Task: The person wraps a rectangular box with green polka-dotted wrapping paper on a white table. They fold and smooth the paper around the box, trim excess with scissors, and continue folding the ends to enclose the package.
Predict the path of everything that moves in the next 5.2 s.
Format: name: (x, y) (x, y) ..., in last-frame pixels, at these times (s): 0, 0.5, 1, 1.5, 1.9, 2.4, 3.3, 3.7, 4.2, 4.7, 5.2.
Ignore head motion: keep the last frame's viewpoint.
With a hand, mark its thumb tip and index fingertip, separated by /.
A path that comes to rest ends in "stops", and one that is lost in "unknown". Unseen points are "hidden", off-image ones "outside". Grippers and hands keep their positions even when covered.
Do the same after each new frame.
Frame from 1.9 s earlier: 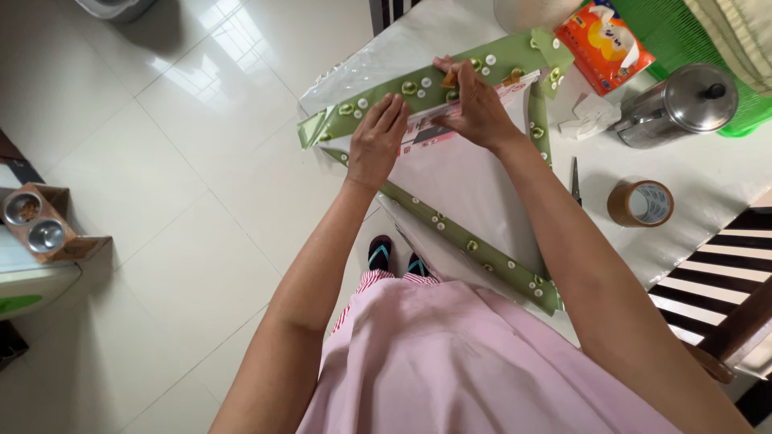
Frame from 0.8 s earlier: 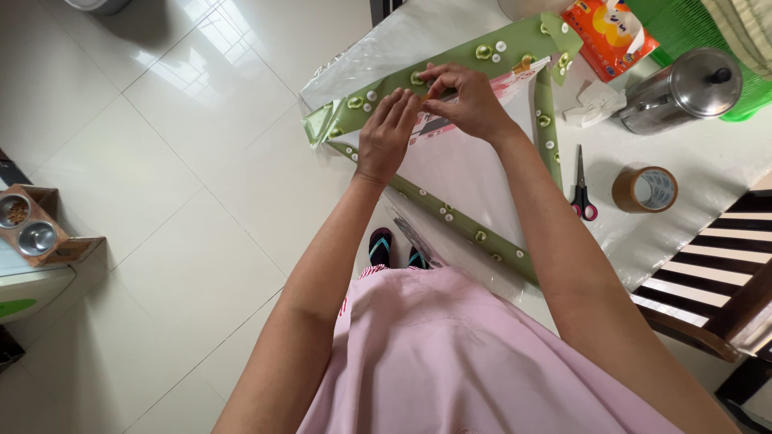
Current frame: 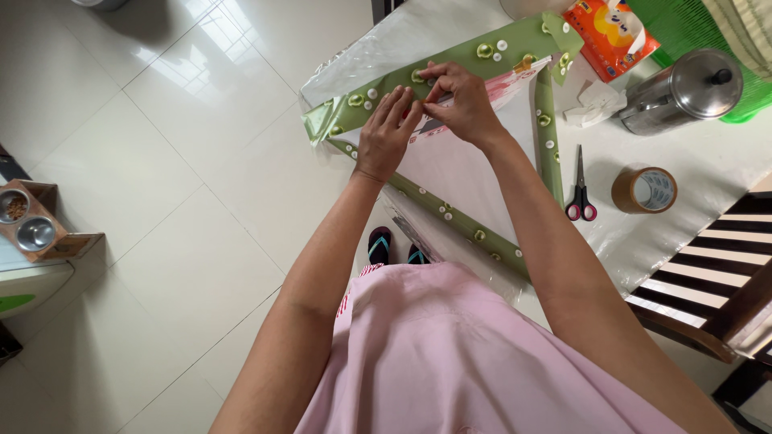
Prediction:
green polka-dotted wrapping paper: (452, 154) (453, 154) (453, 154) (453, 154) (453, 154) (453, 153) (447, 155) (448, 155) (447, 155) (443, 155) (467, 147)
pink rectangular box: (437, 121) (437, 120) (441, 117) (438, 120) (437, 120) (434, 119) (435, 116) (434, 120) (431, 120) (480, 95) (459, 103)
left hand: (412, 117)/(416, 101) (410, 117)/(414, 108) (410, 120)/(414, 113) (410, 121)/(413, 112) (411, 120)/(413, 112) (410, 117)/(413, 113) (412, 117)/(415, 113) (412, 119)/(414, 112) (412, 115)/(412, 112) (419, 114)/(411, 108) (433, 105)/(431, 81)
right hand: (423, 106)/(431, 105) (422, 108)/(430, 104) (431, 95)/(435, 93) (426, 111)/(434, 98) (426, 101)/(434, 97) (429, 96)/(438, 95) (422, 105)/(425, 96) (425, 114)/(422, 96) (425, 110)/(422, 95) (425, 109)/(422, 92) (461, 101)/(467, 59)

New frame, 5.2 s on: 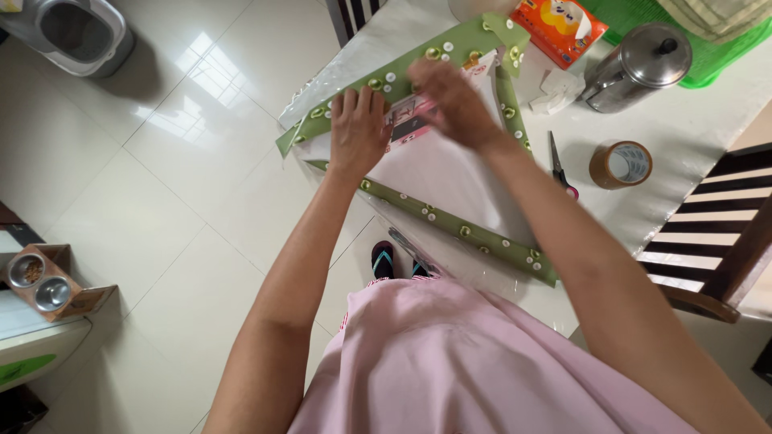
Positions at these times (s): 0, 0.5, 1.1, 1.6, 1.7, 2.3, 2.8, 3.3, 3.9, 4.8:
green polka-dotted wrapping paper: (428, 159) (442, 150) (439, 147) (439, 149) (438, 150) (439, 149) (437, 152) stops
pink rectangular box: (413, 119) (432, 110) (431, 110) (435, 109) (433, 109) (423, 116) (423, 118) (425, 115) (427, 109) (427, 128)
left hand: (390, 125)/(382, 104) (404, 122)/(382, 66) (403, 123)/(381, 69) (406, 123)/(385, 71) (407, 122)/(386, 70) (443, 228)/(445, 178) (426, 219)/(433, 206) (437, 226)/(444, 194) (453, 241)/(482, 188) (445, 246)/(469, 202)
right hand: (417, 116)/(413, 78) (464, 95)/(457, 16) (455, 97)/(454, 18) (459, 88)/(449, 33) (455, 91)/(445, 37) (443, 104)/(419, 57) (442, 106)/(420, 57) (444, 106)/(424, 61) (441, 89)/(429, 60) (448, 114)/(437, 88)

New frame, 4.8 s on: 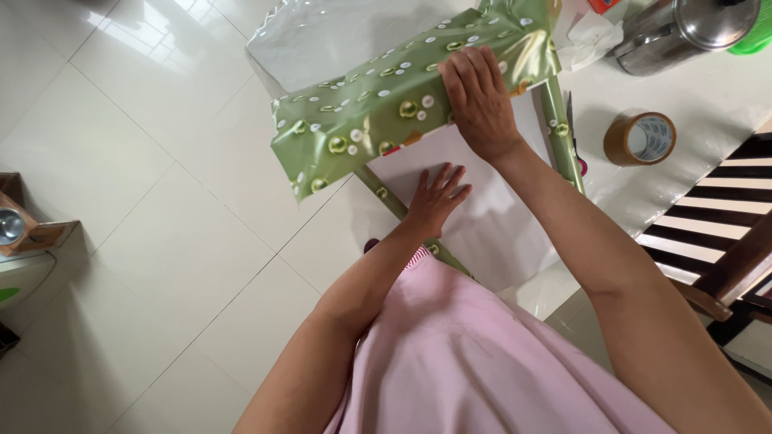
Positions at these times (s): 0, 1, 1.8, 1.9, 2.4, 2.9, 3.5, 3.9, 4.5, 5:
green polka-dotted wrapping paper: (434, 135) (443, 130) (459, 130) (461, 129) (471, 121) (466, 112) (455, 111) (467, 101) (489, 91) (490, 88)
pink rectangular box: (428, 108) (438, 83) (450, 78) (451, 77) (467, 73) (473, 59) (498, 39) (477, 51) stops
left hand: (437, 232)/(468, 188) (434, 86)/outside (415, 85)/outside (417, 84)/outside (429, 85)/outside (430, 79)/outside (499, 58)/outside (529, 47)/outside (520, 39)/outside (518, 39)/outside
right hand: (455, 92)/(445, 62) (444, 85)/(439, 10) (542, 128)/(552, 125) (542, 131)/(551, 131) (558, 97)/(582, 65) (517, 53)/(521, 36) (514, 53)/(517, 44) (507, 54)/(499, 43) outside outside

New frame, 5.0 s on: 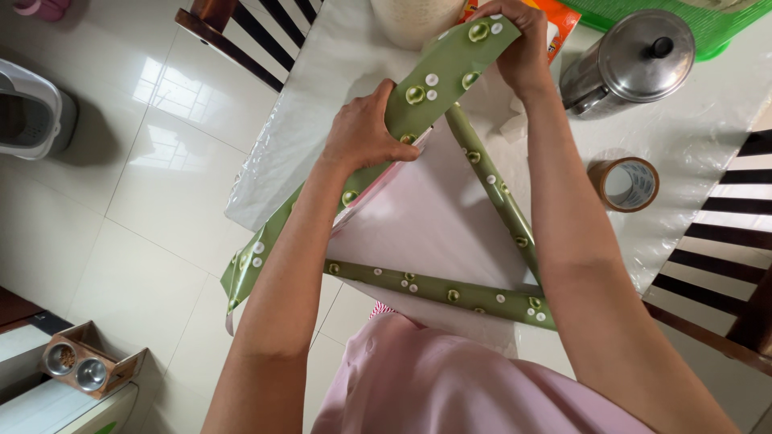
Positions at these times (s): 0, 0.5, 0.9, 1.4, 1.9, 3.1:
green polka-dotted wrapping paper: (410, 193) (412, 193) (411, 190) (410, 190) (409, 194) (383, 223)
pink rectangular box: (376, 178) (376, 176) (375, 175) (377, 176) (378, 179) (314, 231)
left hand: (409, 154)/(394, 101) (408, 153)/(394, 93) (408, 152)/(393, 92) (412, 156)/(394, 96) (409, 153)/(393, 98) (369, 140)/(322, 99)
right hand: (478, 30)/(471, 22) (436, 92)/(466, 60) (485, 93)/(490, 70) (491, 94)/(493, 91) (433, 142)/(439, 124) (328, 166)/(318, 115)

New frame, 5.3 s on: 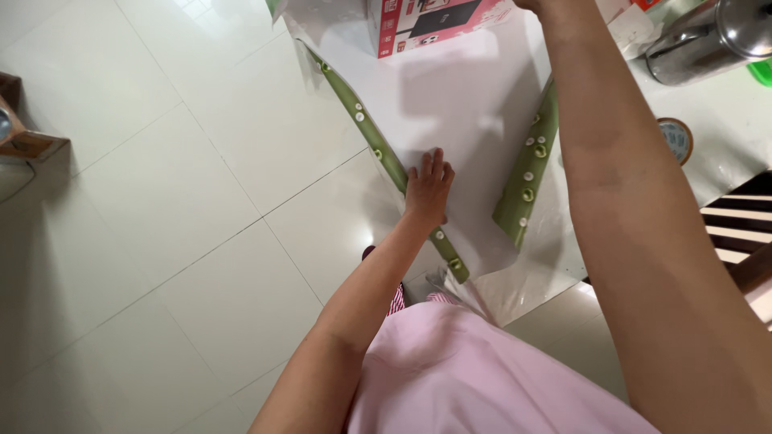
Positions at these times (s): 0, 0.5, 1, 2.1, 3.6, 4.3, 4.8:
green polka-dotted wrapping paper: (440, 108) (437, 112) (437, 120) (449, 141) (458, 148) stops
pink rectangular box: hidden hidden (420, 78) (452, 116) hidden hidden hidden
left hand: (440, 218)/(446, 165) (445, 213)/(470, 176) (457, 250)/(459, 196) (498, 242)/(517, 230) (484, 252)/(506, 214) (449, 255)/(405, 221) (374, 250)/(367, 243)

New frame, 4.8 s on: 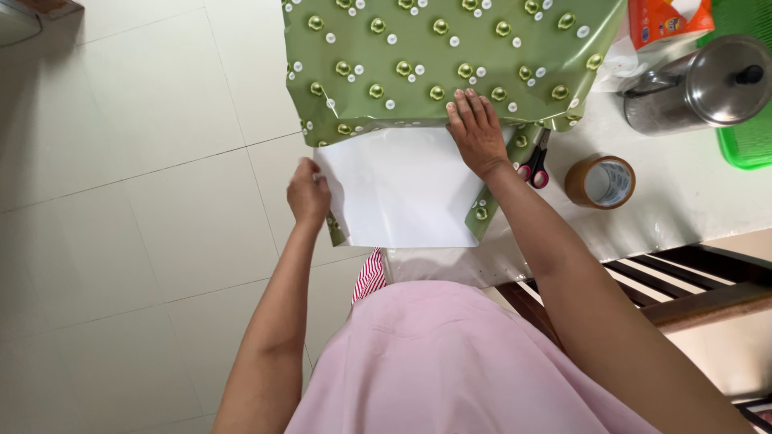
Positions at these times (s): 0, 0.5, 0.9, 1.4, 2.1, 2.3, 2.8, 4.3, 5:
green polka-dotted wrapping paper: (425, 96) (425, 92) (426, 86) (424, 85) (413, 64) (415, 53) (422, 56) (437, 66) (430, 68)
left hand: (320, 181)/(314, 171) (328, 160)/(270, 129) (383, 117)/(392, 45) (376, 102)/(394, 49) (374, 90)/(389, 34) (415, 96)/(384, 22) (436, 24)/outside (433, 38)/outside (433, 66)/outside
right hand: (450, 129)/(451, 106) (450, 126)/(451, 103) (445, 119)/(447, 95) (447, 119)/(446, 84) outside outside outside (481, 53)/(519, 11) (477, 77)/(515, 39)

